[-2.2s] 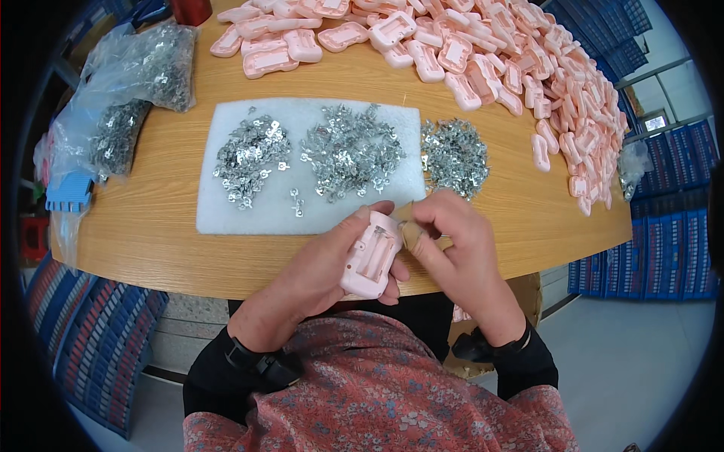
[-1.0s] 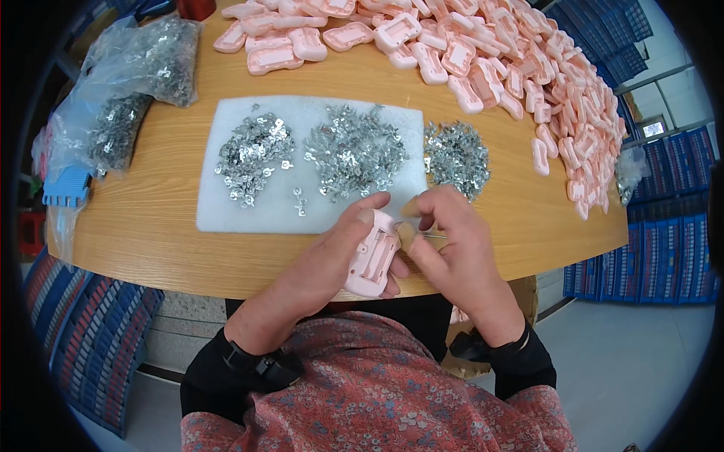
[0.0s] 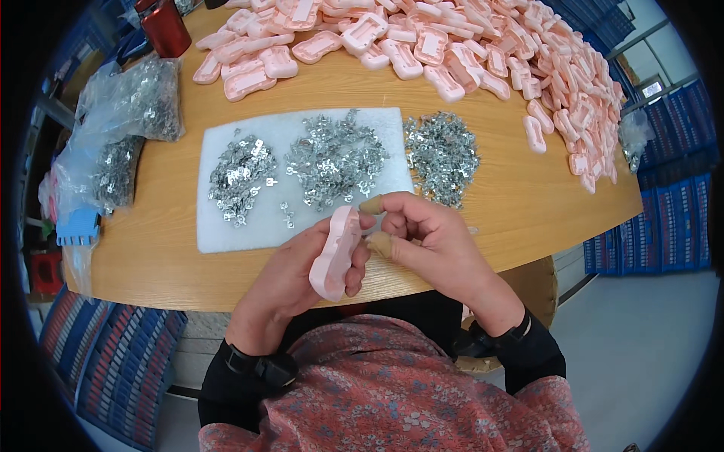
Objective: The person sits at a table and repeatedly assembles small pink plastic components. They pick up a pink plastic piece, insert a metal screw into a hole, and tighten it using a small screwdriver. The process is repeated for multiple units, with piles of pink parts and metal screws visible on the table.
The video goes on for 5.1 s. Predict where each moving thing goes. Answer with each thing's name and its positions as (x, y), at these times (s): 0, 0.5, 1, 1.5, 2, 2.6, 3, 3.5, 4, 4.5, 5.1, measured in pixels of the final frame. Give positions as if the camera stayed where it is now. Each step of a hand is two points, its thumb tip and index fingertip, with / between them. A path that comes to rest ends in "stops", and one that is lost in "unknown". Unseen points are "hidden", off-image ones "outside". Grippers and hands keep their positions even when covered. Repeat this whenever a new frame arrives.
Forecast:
pink plastic battery housing: (336, 252) (339, 274) (286, 286) (249, 271) (264, 250) (248, 235) (228, 206) (259, 240) (277, 248) (285, 247) (292, 247)
small metal battery contact: hidden hidden hidden (274, 176) (299, 216) (285, 203) (287, 195) (267, 200) (286, 217) stops
left hand: (333, 226)/(369, 222) (341, 252)/(371, 248) (261, 258)/(286, 229) (224, 248)/(254, 226) (231, 228)/(270, 193) (254, 222)/(241, 185) (250, 210)/(229, 171) (230, 207)/(266, 187) (250, 213)/(284, 195) (259, 213)/(291, 197) (265, 213)/(297, 197)
right hand: (379, 242)/(369, 217) (371, 256)/(375, 241) (319, 198)/(309, 182) (285, 181)/(286, 174) (306, 215)/(304, 213) (298, 203)/(300, 201) (295, 198)/(296, 198) (277, 206)/(274, 196) (301, 222)/(299, 206) (307, 228)/(300, 214) (321, 240)/(301, 216)

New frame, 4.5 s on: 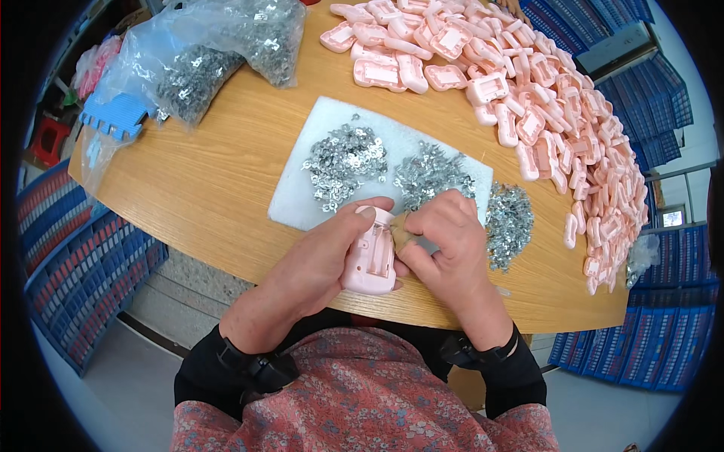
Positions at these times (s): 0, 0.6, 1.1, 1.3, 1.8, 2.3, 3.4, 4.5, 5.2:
pink plastic battery housing: (371, 251) (375, 252) (382, 259) (392, 264) (380, 264) (361, 278) (421, 298) (415, 251) (402, 247)
left hand: (367, 210)/(390, 206) (369, 211)/(394, 208) (378, 219)/(403, 214) (387, 237)/(394, 202) (391, 239)/(407, 237) (386, 256)/(403, 254) (440, 280)/(444, 288) (438, 262)/(440, 223) (421, 247)/(425, 215)
right hand: (403, 242)/(406, 228) (410, 258)/(409, 232) (413, 233)/(406, 220) (413, 233)/(405, 226) (427, 238)/(421, 221) (407, 260)/(402, 248) (488, 280)/(494, 266) (458, 258)/(461, 246) (493, 273)/(497, 263)

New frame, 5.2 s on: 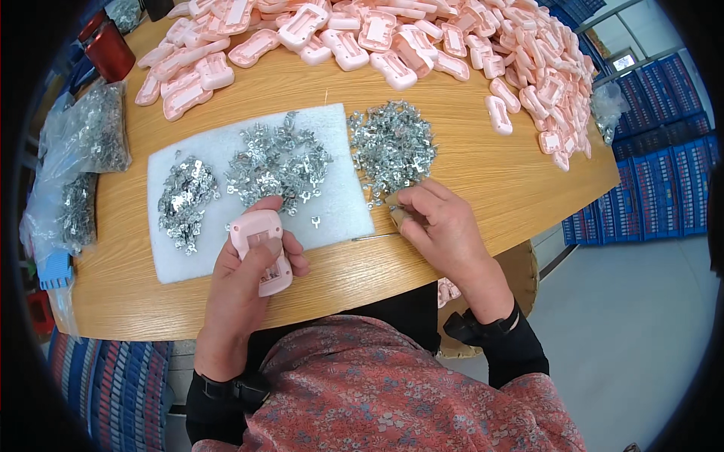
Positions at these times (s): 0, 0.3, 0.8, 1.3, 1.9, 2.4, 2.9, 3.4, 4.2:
pink plastic battery housing: (261, 251) (265, 252) (315, 227) (308, 236) (324, 253) (331, 254) (328, 257) (340, 265) (296, 263)
small metal battery contact: hidden (372, 202) (351, 237) (348, 217) (336, 231) (337, 232) (332, 233) hidden hidden
left hand: (275, 243)/(277, 202) (284, 242)/(282, 202) (344, 229)/(336, 182) (309, 203)/(332, 187) (297, 202)/(345, 211) (310, 203)/(352, 211) (299, 204)/(341, 204) (323, 247)/(336, 218) (299, 230)/(334, 227)
right hand: (401, 215)/(399, 202) (391, 209)/(389, 199) (373, 241)/(372, 222) (360, 236)/(361, 221) (353, 244)/(351, 229) (364, 237)/(359, 222) (350, 234)/(342, 221) (347, 234)/(346, 230) (337, 240)/(332, 214)

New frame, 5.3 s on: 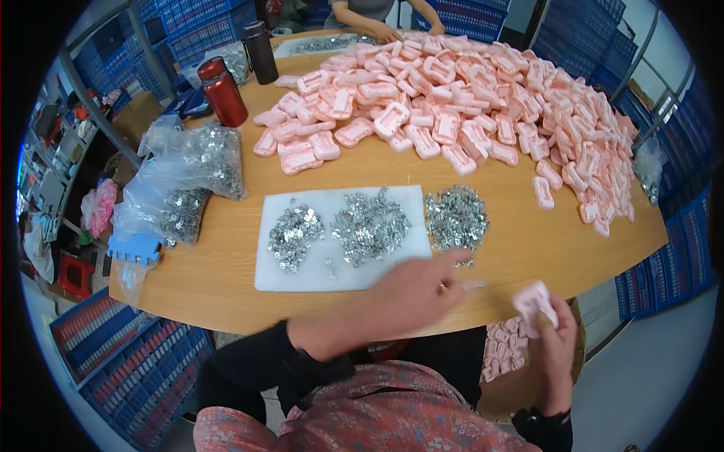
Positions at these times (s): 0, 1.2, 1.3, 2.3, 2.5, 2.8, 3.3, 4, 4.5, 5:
pink plastic battery housing: (324, 145) (405, 263) (405, 266) (352, 290) (361, 280) (358, 280) (366, 298) (370, 292) (373, 275) (394, 302)
small metal battery contact: hidden hidden hidden (388, 267) (374, 279) (376, 276) (379, 273) (398, 272) (387, 285) (407, 301)
left hand: (454, 277)/(454, 252) (376, 246)/(394, 254) (376, 252)/(398, 256) (345, 284)/(362, 265) (371, 281)/(371, 249) (370, 278)/(368, 245) (328, 247)/(385, 256) (328, 246)/(381, 253) (329, 250)/(360, 228) (380, 280)/(401, 264)
right hand: (537, 315)/(538, 294) (422, 295)/(426, 268) (416, 302)/(421, 278) (400, 275)/(402, 265) (389, 290)/(392, 280) (391, 283)/(388, 272) (395, 281)/(392, 269) (404, 274)/(401, 270) (392, 281)/(380, 285) (414, 298)/(408, 294)

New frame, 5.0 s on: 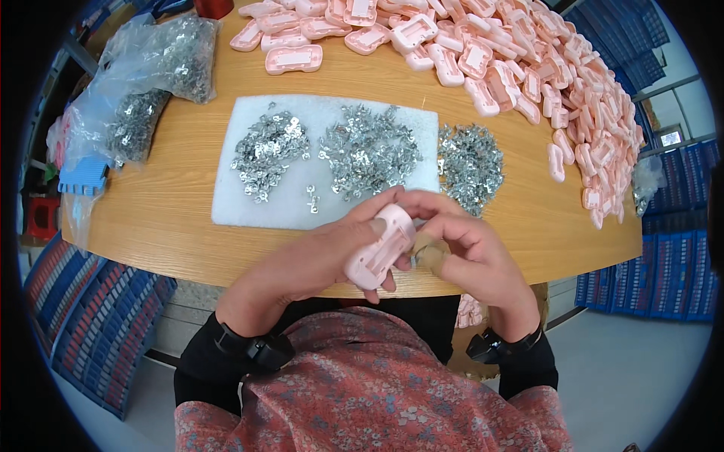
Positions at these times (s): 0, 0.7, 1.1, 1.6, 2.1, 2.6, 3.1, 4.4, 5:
pink plastic battery housing: (380, 246) (375, 246) (377, 247) (380, 250) (381, 250) (340, 238) (344, 255) (255, 197) (249, 186)
small metal battery contact: (413, 259) (397, 226) (389, 226) (393, 233) hidden hidden hidden hidden hidden
left hand: (382, 227)/(404, 206) (370, 213)/(397, 206) (372, 217)/(397, 208) (375, 226)/(399, 209) (384, 241)/(394, 213) (348, 213)/(385, 220) (352, 228)/(386, 237) (268, 182)/(277, 160) (272, 179)/(270, 152)
right hand: (423, 257)/(416, 250) (407, 233)/(409, 226) (409, 236)/(407, 220) (409, 224)/(404, 204) (404, 237)/(396, 223) (392, 240)/(391, 201) (389, 240)/(387, 224) (307, 180)/(306, 175) (307, 173)/(301, 162)

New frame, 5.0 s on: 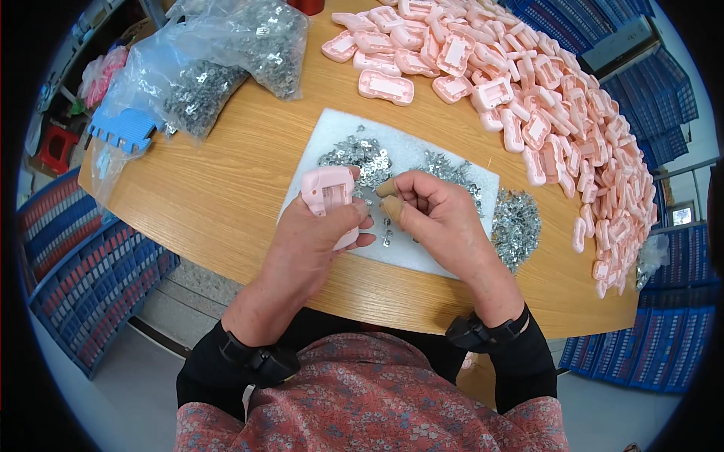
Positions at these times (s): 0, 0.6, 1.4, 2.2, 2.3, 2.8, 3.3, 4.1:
pink plastic battery housing: (330, 205) (368, 248) (376, 259) (386, 267) (390, 276) (399, 289) (364, 282) (435, 266)
small metal battery contact: (371, 202) (387, 223) (390, 237) (398, 246) hidden hidden hidden hidden
left hand: (363, 206)/(355, 175) (349, 204)/(394, 212) (367, 214)/(403, 235) (379, 223)/(411, 230) (382, 231)/(415, 233) (396, 269)/(407, 240) (391, 261)/(406, 269) (420, 265)/(416, 223)
right hand: (391, 208)/(384, 195) (401, 234)/(398, 218) (411, 257)/(410, 240) (423, 250)/(426, 228) (417, 255)/(406, 241) (412, 259)/(406, 253) (406, 271)/(400, 247) (453, 303)/(462, 272)

